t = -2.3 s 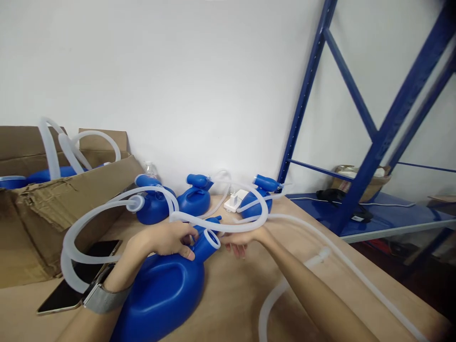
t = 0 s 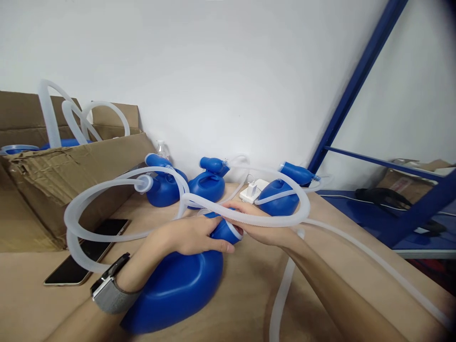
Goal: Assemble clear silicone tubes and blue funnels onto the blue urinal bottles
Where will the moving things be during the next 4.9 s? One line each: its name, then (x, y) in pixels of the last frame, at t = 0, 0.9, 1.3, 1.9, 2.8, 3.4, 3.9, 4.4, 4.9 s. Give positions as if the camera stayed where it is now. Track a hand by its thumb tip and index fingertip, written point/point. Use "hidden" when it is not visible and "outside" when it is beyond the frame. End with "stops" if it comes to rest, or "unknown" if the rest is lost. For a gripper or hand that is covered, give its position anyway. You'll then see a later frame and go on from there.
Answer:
blue urinal bottle: (178, 280) (178, 279) (178, 278) (177, 279) (181, 271) stops
left hand: (235, 247)/(229, 222) (232, 243)/(227, 219) (231, 244)/(233, 223) (231, 242)/(234, 217) (233, 244)/(247, 216) (235, 238)/(246, 220) (239, 239)/(246, 218) (237, 237)/(246, 215) (235, 238)/(246, 214)
right hand: (221, 214)/(213, 214) (223, 219)/(219, 222) (226, 224)/(215, 218) (225, 224)/(217, 220) (237, 224)/(233, 209) (235, 225)/(233, 212) (232, 219)/(233, 211) (231, 216)/(233, 211) (231, 214)/(234, 210)

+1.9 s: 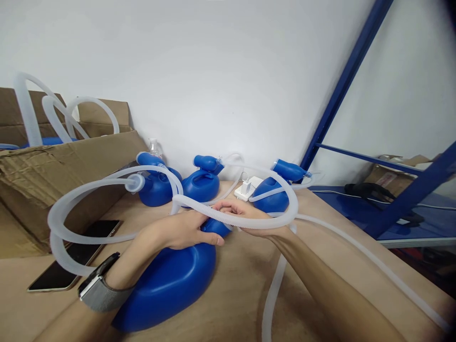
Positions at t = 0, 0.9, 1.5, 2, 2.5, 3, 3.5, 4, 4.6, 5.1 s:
blue urinal bottle: (170, 278) (173, 270) (174, 270) (174, 272) (173, 272) (174, 271) (174, 271) (173, 271) (173, 271) (170, 263)
white gasket ring: (226, 222) (232, 224) stops
left hand: (224, 239)/(227, 214) (226, 240)/(240, 213) (228, 235)/(238, 217) (231, 235)/(239, 214) (229, 234)/(239, 212) (227, 235)/(239, 210) (230, 235)/(239, 216) (228, 236)/(238, 222) (224, 239)/(233, 234) (228, 236)/(232, 229)
right hand: (217, 221)/(210, 218) (229, 221)/(226, 206) (227, 222)/(226, 210) (225, 216)/(226, 208) (223, 213)/(226, 208) (223, 211)/(226, 207) (224, 210)/(226, 208) (224, 209)/(226, 208) (222, 213)/(226, 208) (228, 223)/(229, 211)

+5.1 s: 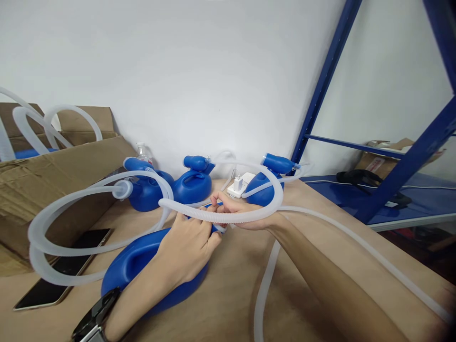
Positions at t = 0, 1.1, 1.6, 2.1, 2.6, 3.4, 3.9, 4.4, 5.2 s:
blue urinal bottle: (158, 268) (158, 266) (159, 266) (159, 262) (158, 260) (156, 261) (155, 267) (155, 276) (160, 278)
white gasket ring: (220, 225) (221, 221) (225, 225) (220, 224) (215, 222) (214, 231) (214, 239) (222, 242) (235, 247)
long clear corrugated tube: (164, 203) (164, 203) (164, 203) (164, 203) (164, 203) (164, 203) (164, 203) (164, 203) (177, 190)
left hand: (216, 235)/(221, 228) (222, 230)/(222, 215) (219, 229)/(221, 219) (221, 232)/(212, 215) (214, 236)/(214, 219) (214, 248)/(208, 232) unknown
right hand: (212, 223)/(215, 210) (221, 232)/(199, 211) (228, 234)/(208, 222) (225, 238)/(209, 230) (221, 239)/(220, 243) (221, 243)/(225, 250) (225, 251)/(229, 264) (244, 242)/(232, 243) (251, 190)/(234, 209)

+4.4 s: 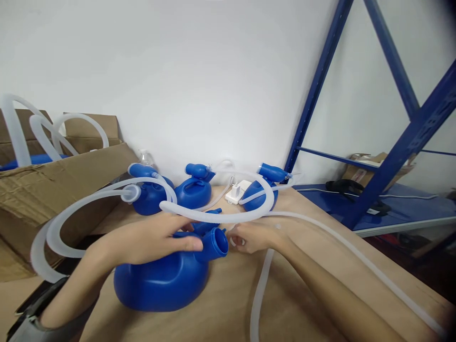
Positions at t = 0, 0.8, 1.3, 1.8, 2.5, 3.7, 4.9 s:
blue urinal bottle: (165, 273) (168, 276) (141, 294) (143, 282) (142, 276) (155, 278) (165, 281)
white gasket ring: (224, 245) (234, 250) stops
blue funnel with handle: (207, 222) (207, 222) (207, 222) (207, 222) (211, 219) (224, 223) (235, 217)
long clear corrugated tube: (165, 205) (186, 196) (190, 190) (172, 203) stops
left hand: (198, 238)/(199, 231) (206, 239)/(205, 232) (160, 292)/(177, 249) (173, 258)/(177, 235) (177, 235)/(188, 193) (200, 232)/(196, 218) (212, 241)/(210, 225)
right hand: (242, 245)/(231, 247) (250, 196)/(234, 214) (251, 195)/(236, 189) (209, 224)/(204, 242) (212, 232)/(208, 207) (220, 196)/(217, 206) (203, 209)/(195, 198)

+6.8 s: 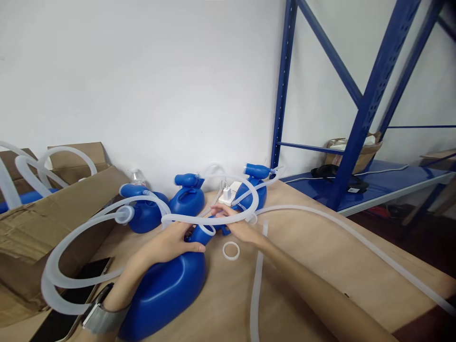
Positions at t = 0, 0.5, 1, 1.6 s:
blue urinal bottle: (165, 288) (152, 291) (147, 304) (151, 294)
white gasket ring: (231, 250) (220, 240) (205, 234) (201, 225)
white gasket ring: (207, 228) (188, 225) hidden hidden
blue funnel with handle: (224, 224) (224, 224) (224, 224) (219, 243)
left hand: (203, 246)/(206, 226) (185, 240)/(181, 229) (206, 235)/(203, 245) (204, 222)/(200, 240)
right hand: (216, 214)/(207, 207) (218, 249)/(212, 228) (213, 238)/(202, 216) (221, 251)/(214, 230)

